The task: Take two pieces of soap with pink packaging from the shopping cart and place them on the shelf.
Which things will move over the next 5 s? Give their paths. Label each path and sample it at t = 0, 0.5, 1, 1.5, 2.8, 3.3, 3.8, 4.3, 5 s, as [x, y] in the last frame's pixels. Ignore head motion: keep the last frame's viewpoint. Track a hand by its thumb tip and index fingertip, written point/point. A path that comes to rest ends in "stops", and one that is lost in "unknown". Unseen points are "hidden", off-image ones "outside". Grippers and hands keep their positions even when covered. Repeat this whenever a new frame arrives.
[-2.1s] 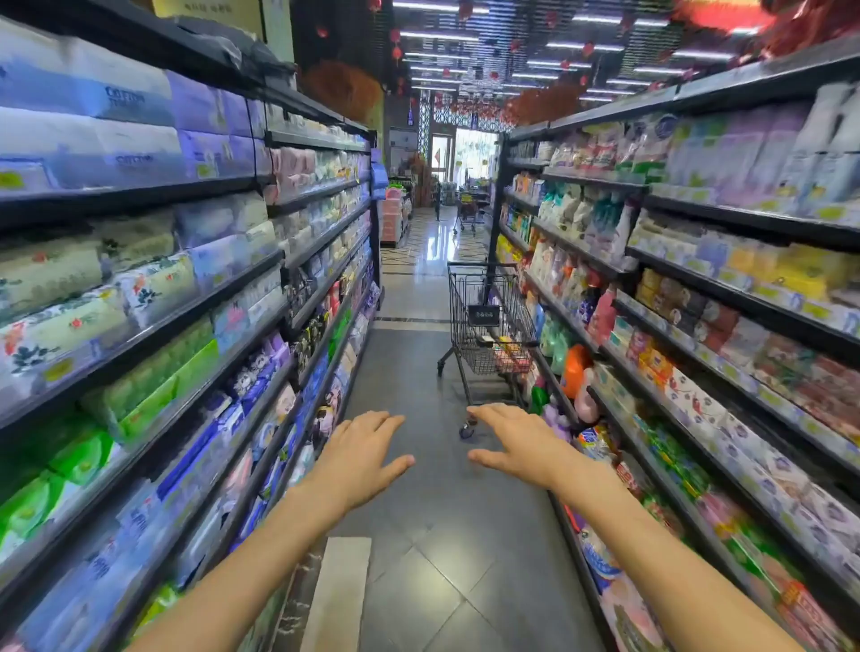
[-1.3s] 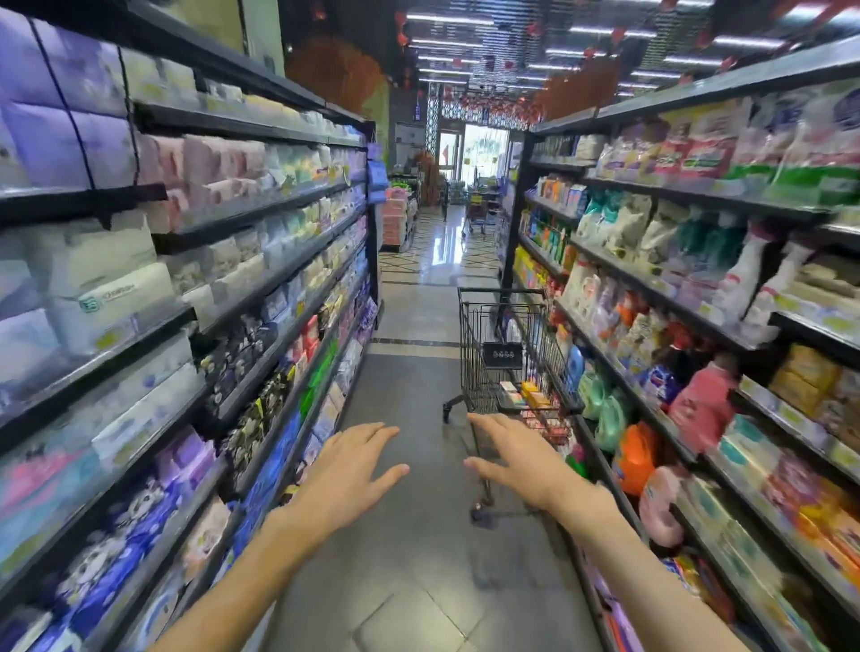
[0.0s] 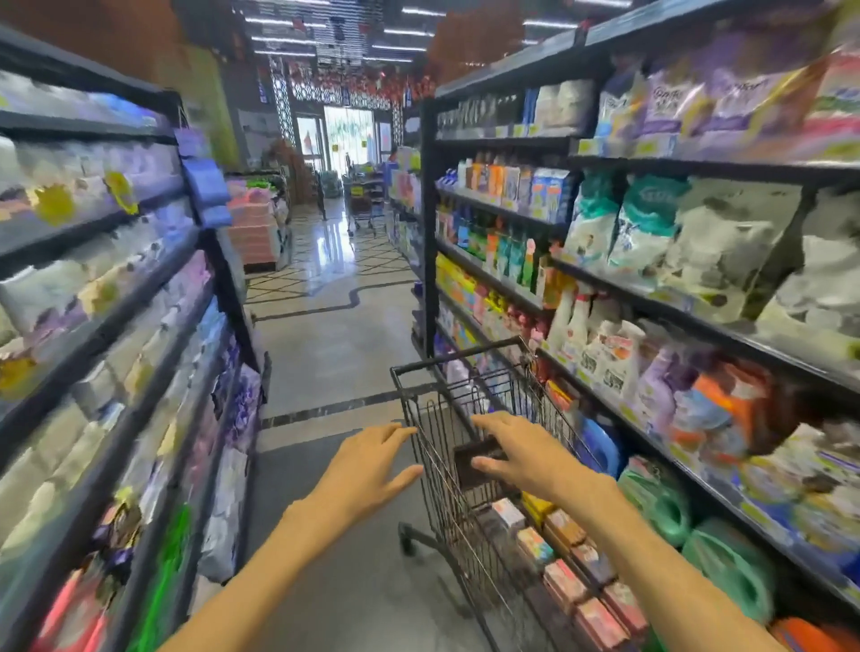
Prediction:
pink and white soap box: [564, 582] [564, 582] [564, 582] [564, 582] [549, 559] [558, 542] [635, 486] outside hidden
pink soap box with yellow-green trim: [602, 625] [602, 625] [602, 625] [602, 625] [596, 620] [592, 584] [676, 551] outside hidden
left hand: [430, 466]/[416, 425] [576, 410]/[577, 396] [595, 486]/[607, 482] [564, 548]/[579, 544] [542, 552]/[549, 543] [549, 533]/[555, 528] [618, 476]/[631, 466] [839, 603]/outside unknown
right hand: [474, 459]/[473, 412] [608, 427]/[623, 401] [644, 513]/[668, 510] [608, 579]/[621, 579] [592, 610]/[617, 624] [598, 584]/[605, 587] [674, 567]/[697, 559] outside unknown

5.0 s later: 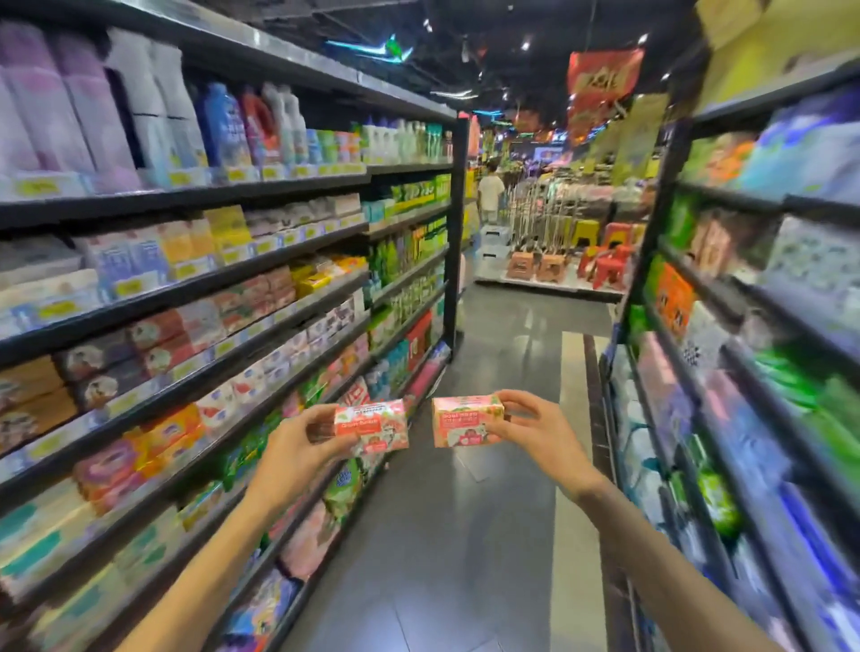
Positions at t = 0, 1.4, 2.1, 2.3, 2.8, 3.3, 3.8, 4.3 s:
pink and white soap box: [371, 426] [339, 278] [277, 293] [273, 300] [273, 304] [271, 306] [272, 305] [277, 299]
pink soap box with yellow-green trim: [468, 421] [377, 265] [311, 271] [307, 272] [297, 282] [294, 290] [291, 297] [295, 289]
left hand: [356, 442]/[349, 414] [335, 282]/[325, 274] [272, 297]/[255, 296] [269, 300]/[249, 301] [265, 304]/[250, 303] [262, 307]/[248, 305] [262, 306]/[250, 304] [271, 305]/[255, 300]
right hand: [489, 426]/[492, 405] [386, 264]/[381, 255] [319, 267]/[314, 259] [315, 268]/[309, 262] [304, 276]/[300, 271] [303, 287]/[295, 277] stops

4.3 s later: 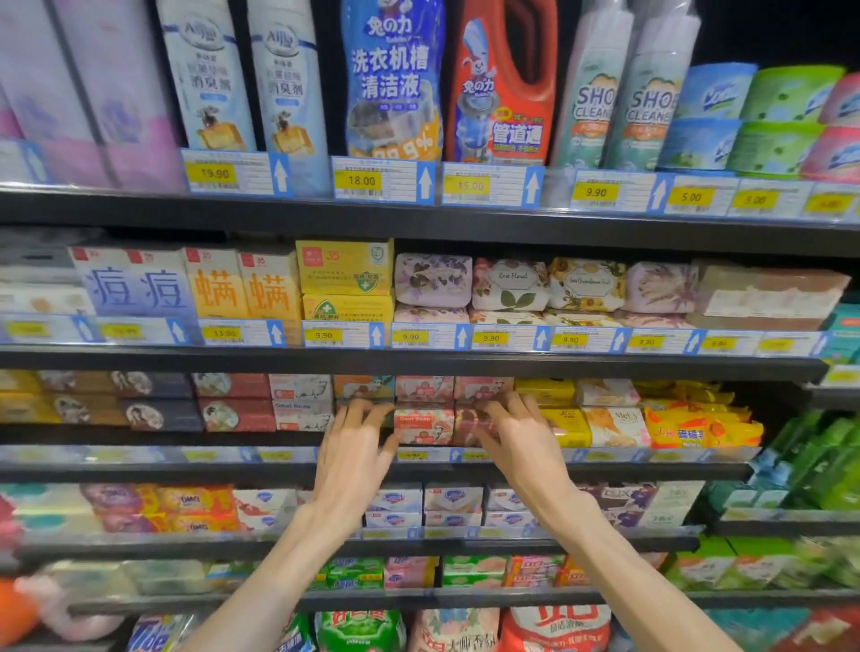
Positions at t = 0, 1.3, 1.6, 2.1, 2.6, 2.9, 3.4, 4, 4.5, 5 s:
right hand: [483, 434]/[488, 415] outside outside outside outside outside outside outside outside outside

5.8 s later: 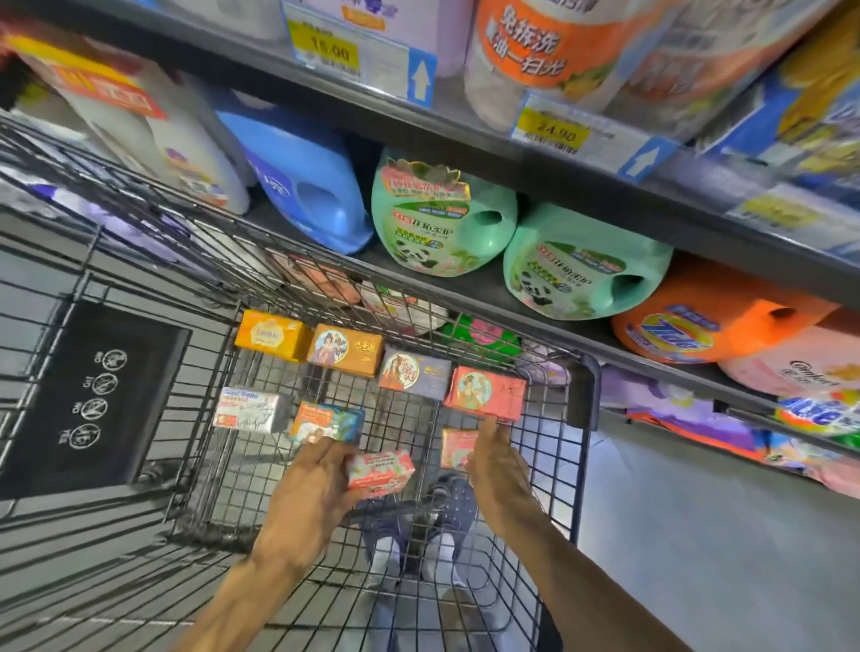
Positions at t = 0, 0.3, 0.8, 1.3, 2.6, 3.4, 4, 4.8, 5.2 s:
pink and white soap box: [379, 472] [373, 461] [359, 446] [684, 434] hidden hidden hidden hidden hidden
pink soap box with yellow-green trim: [462, 449] [458, 449] [450, 449] [784, 497] hidden hidden hidden hidden hidden
left hand: [370, 492]/[360, 452] [365, 485]/[353, 442] [331, 477]/[327, 436] [612, 461]/[601, 344] unknown

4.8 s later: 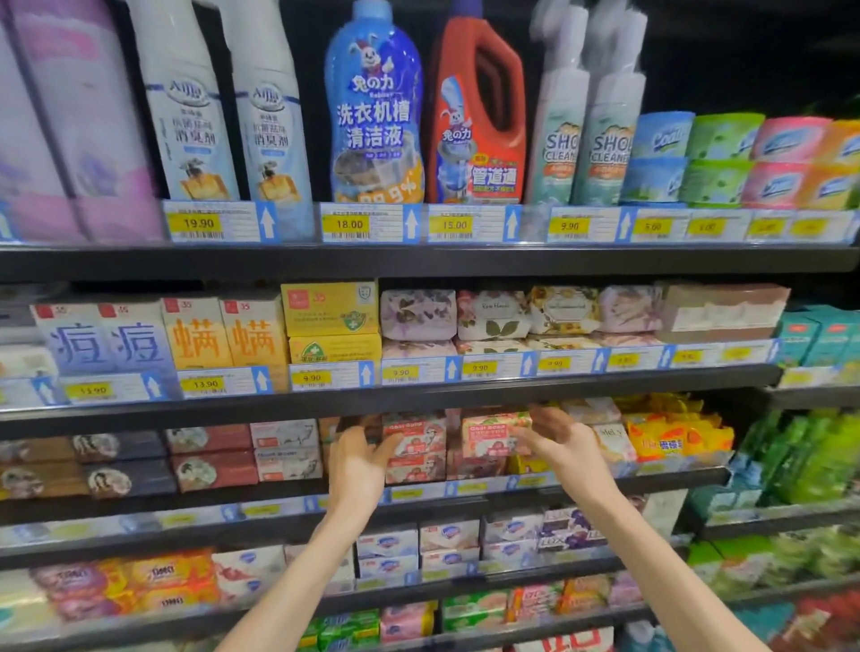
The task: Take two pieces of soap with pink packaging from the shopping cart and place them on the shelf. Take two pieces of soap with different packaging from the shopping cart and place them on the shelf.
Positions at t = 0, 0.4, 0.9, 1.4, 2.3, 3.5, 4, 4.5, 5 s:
pink soap box with yellow-green trim: [496, 434] [482, 432] [481, 432] [478, 428] [482, 429] hidden hidden hidden hidden
left hand: [400, 432]/[381, 439] [395, 436]/[387, 440] [395, 444]/[383, 428] [392, 444]/[380, 443] [312, 553]/[298, 521] unknown
right hand: [513, 430]/[524, 408] [500, 422]/[508, 413] [497, 425]/[509, 415] [489, 426]/[505, 416] [387, 530]/[384, 491] unknown

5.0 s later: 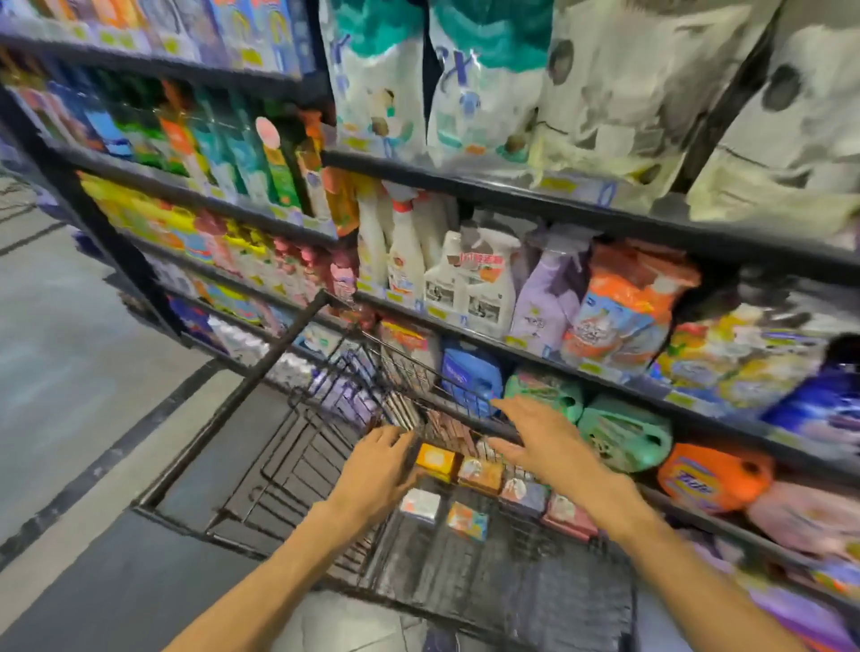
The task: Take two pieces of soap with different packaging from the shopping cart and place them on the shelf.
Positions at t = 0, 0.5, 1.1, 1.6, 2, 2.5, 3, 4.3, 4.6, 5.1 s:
white Goat Soap box: [421, 504] [421, 504] [421, 504] [420, 501] [420, 497] [463, 474] [738, 493] hidden hidden hidden
orange and blue soap box: [468, 520] [468, 520] [468, 520] [466, 521] [464, 520] [510, 497] outside hidden hidden hidden
left hand: [422, 470]/[414, 435] [415, 489]/[413, 472] [413, 515]/[412, 490] [411, 509]/[413, 488] [412, 502]/[411, 484] [447, 476]/[447, 458] [693, 482]/[713, 450] unknown
right hand: [489, 442]/[493, 402] [476, 488]/[487, 466] [475, 522]/[487, 508] [464, 516]/[483, 520] [465, 520]/[476, 511] [521, 511]/[529, 498] outside unknown

